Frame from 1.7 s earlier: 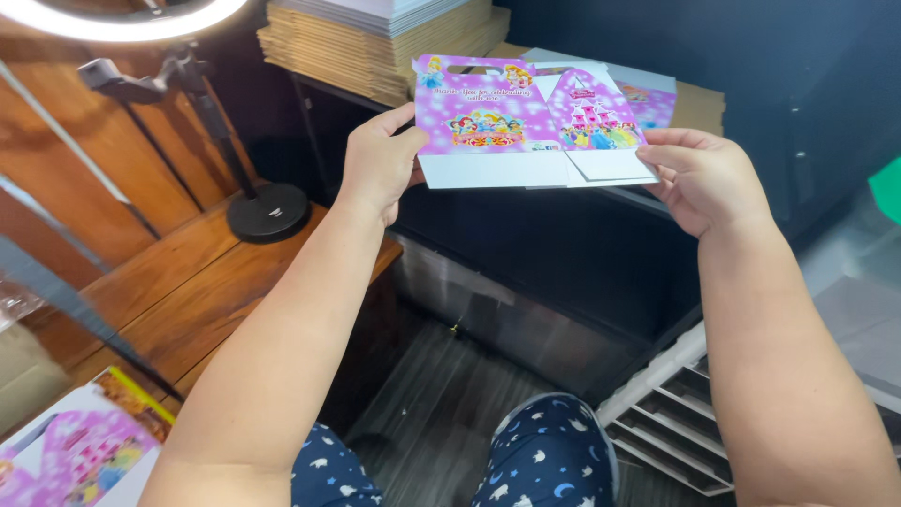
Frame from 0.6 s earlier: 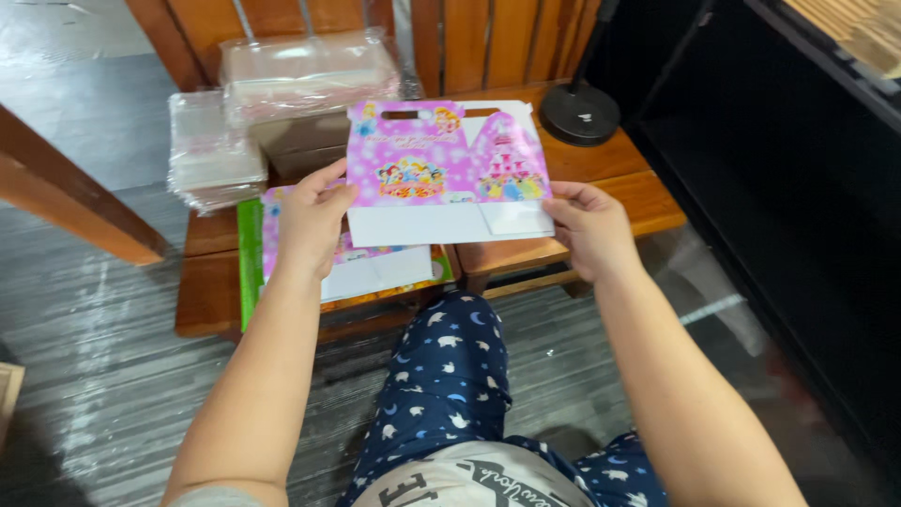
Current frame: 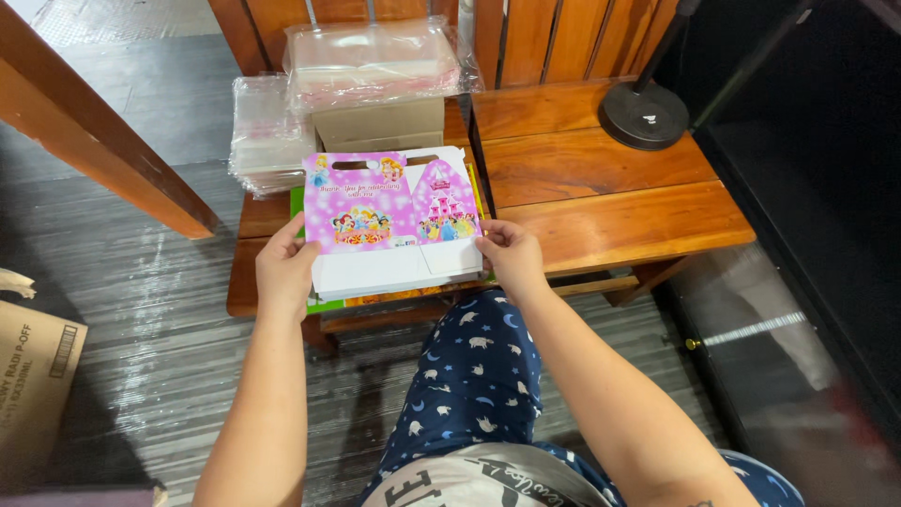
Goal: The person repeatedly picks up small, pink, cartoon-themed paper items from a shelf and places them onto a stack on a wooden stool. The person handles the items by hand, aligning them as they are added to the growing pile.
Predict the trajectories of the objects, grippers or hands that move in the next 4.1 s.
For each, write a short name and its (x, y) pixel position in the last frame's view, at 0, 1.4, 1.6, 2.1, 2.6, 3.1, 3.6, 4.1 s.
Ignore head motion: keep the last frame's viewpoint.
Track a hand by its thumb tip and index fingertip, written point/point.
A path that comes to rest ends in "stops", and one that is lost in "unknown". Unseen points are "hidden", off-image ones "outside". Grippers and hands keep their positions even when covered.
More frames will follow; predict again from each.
left hand: (322, 247)/(307, 215) (328, 252)/(311, 236) (331, 254)/(313, 235) (333, 254)/(311, 237) (334, 253)/(315, 240) (335, 242)/(293, 222) (354, 294)/(316, 246) (390, 246)/(354, 215)
right hand: (477, 240)/(480, 226) (471, 249)/(476, 236) (471, 254)/(468, 226) (471, 252)/(468, 227) (473, 252)/(469, 227) (580, 238)/(575, 229) (727, 291)/(720, 283) outside

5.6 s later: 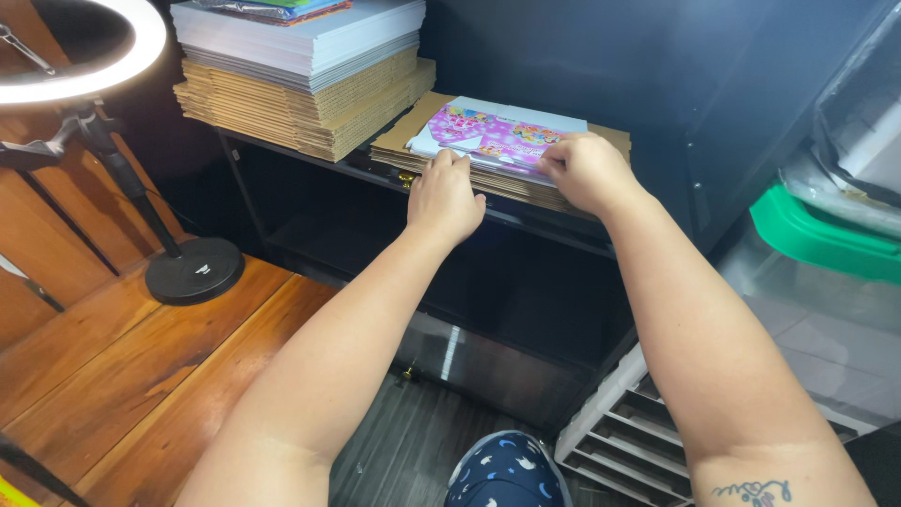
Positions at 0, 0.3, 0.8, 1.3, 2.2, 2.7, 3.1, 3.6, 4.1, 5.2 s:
flat pink princess gift box: (500, 138) (501, 139) (504, 154) (500, 162) (499, 158) (471, 175) (488, 181) (492, 182) (432, 194) outside
left hand: (478, 199)/(465, 162) (491, 204)/(469, 165) (485, 183)/(469, 183) (476, 190)/(450, 172) (482, 213)/(484, 195) (460, 195)/(435, 182) (441, 201)/(422, 181) (418, 194)/(382, 171) (335, 222)/(330, 182) outside
right hand: (542, 164)/(544, 168) (560, 138)/(559, 143) (512, 202)/(514, 202) (565, 223)/(563, 179) (537, 203)/(540, 201) (515, 185)/(516, 163) (586, 175)/(593, 167) (580, 196)/(583, 182) (526, 216)/(531, 197) (53, 494)/(73, 453)

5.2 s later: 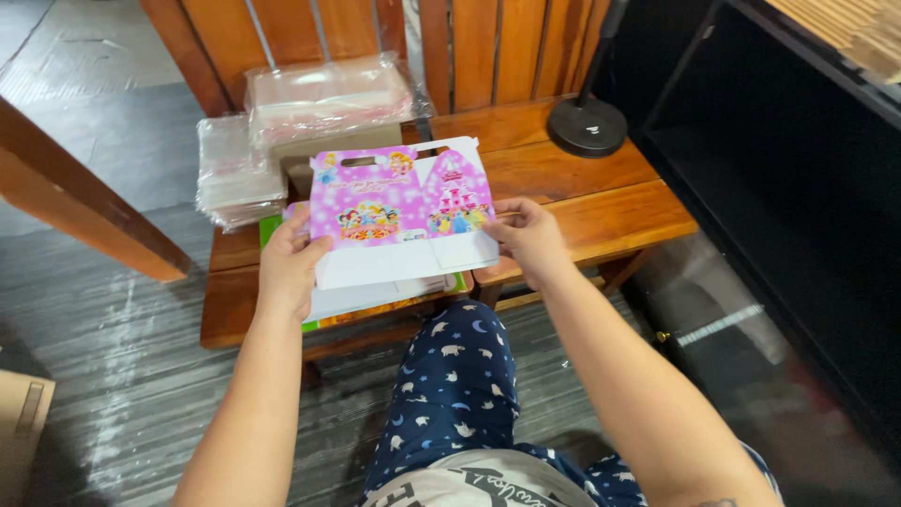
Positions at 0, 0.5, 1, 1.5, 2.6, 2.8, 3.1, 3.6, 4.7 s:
flat pink princess gift box: (403, 214) (363, 254) stops
left hand: (337, 237)/(312, 209) (303, 281)/(281, 258) (300, 280)/(280, 261) (293, 274)/(280, 257) (295, 272)/(283, 260) (295, 271)/(281, 259) (299, 273)/(281, 257) (278, 243)/(276, 218) (282, 223)/(305, 207)
right hand: (479, 224)/(492, 208) (432, 260)/(442, 242) (431, 254)/(441, 243) (432, 250)/(440, 240) (433, 253)/(442, 241) (432, 253)/(440, 242) (431, 264)/(439, 241) (434, 263)/(441, 239) (415, 305)/(442, 233)

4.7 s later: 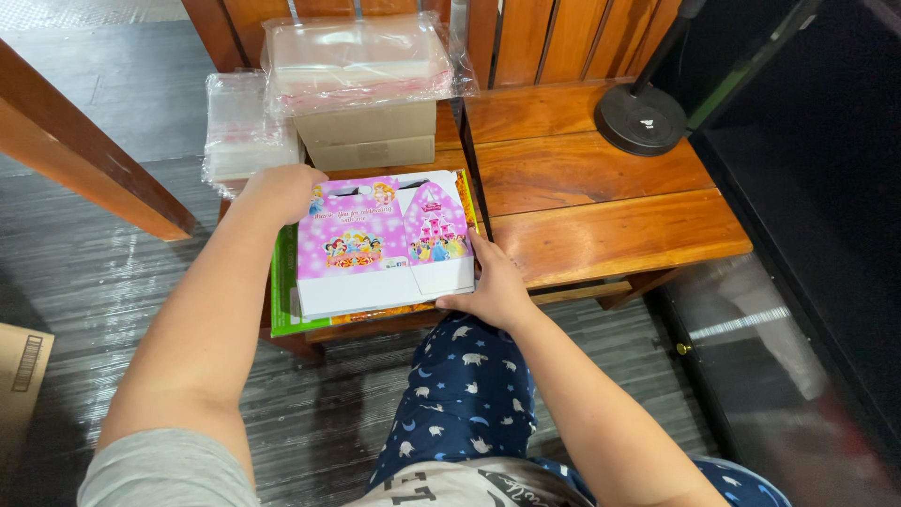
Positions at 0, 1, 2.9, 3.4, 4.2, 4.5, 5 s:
left hand: (296, 198)/(322, 180) (314, 231)/(281, 208) (603, 319)/(611, 289) (652, 380)/(664, 351) (884, 336)/(870, 328) outside outside

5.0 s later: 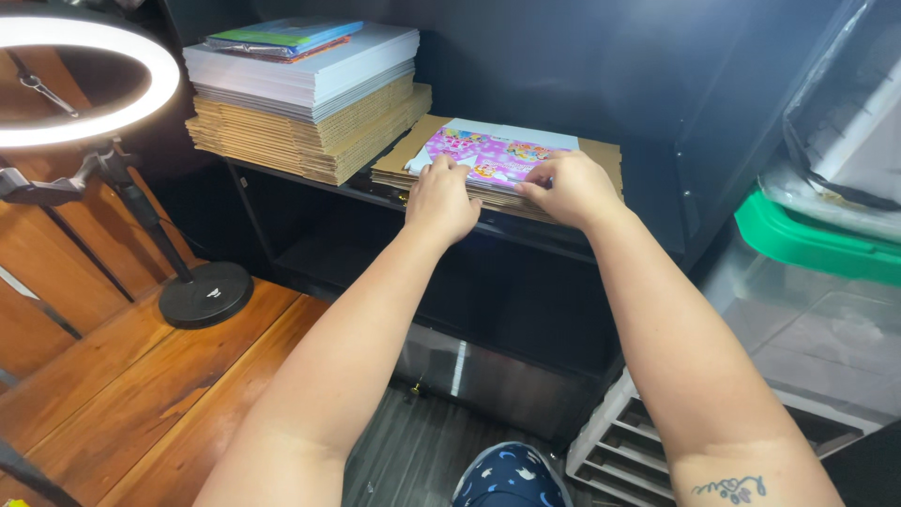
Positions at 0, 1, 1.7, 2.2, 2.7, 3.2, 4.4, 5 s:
flat pink princess gift box: (496, 154) (491, 156) (488, 173) (492, 196) (468, 186) (451, 194) (415, 233) (248, 354)
left hand: (477, 203)/(468, 173) (472, 212)/(458, 187) (463, 205)/(452, 201) (434, 205)/(434, 198) (367, 164)/(419, 178) (438, 224)/(421, 208) (330, 259)/(326, 224) (135, 437)/(103, 401)
right hand: (520, 187)/(527, 185) (539, 169)/(535, 169) (471, 235)/(470, 229) (568, 223)/(562, 211) (525, 224)/(524, 223) (459, 262)/(466, 240) (498, 241)/(507, 222) (338, 339)/(347, 311)

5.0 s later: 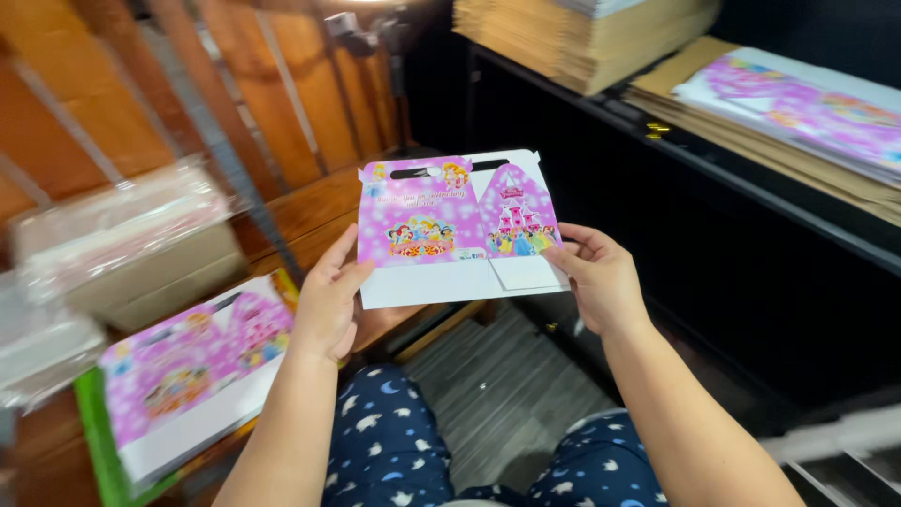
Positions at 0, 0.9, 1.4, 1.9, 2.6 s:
flat pink princess gift box: (459, 230) (203, 355) (216, 359) stops
left hand: (370, 259)/(354, 225) (139, 410)/(94, 398) (150, 422)/(111, 413) (154, 425)/(111, 417) (161, 410)/(113, 399)
right hand: (539, 246)/(552, 224) (297, 342)/(294, 314) (303, 343)/(302, 317) (307, 345)/(307, 321) (294, 352)/(287, 319)

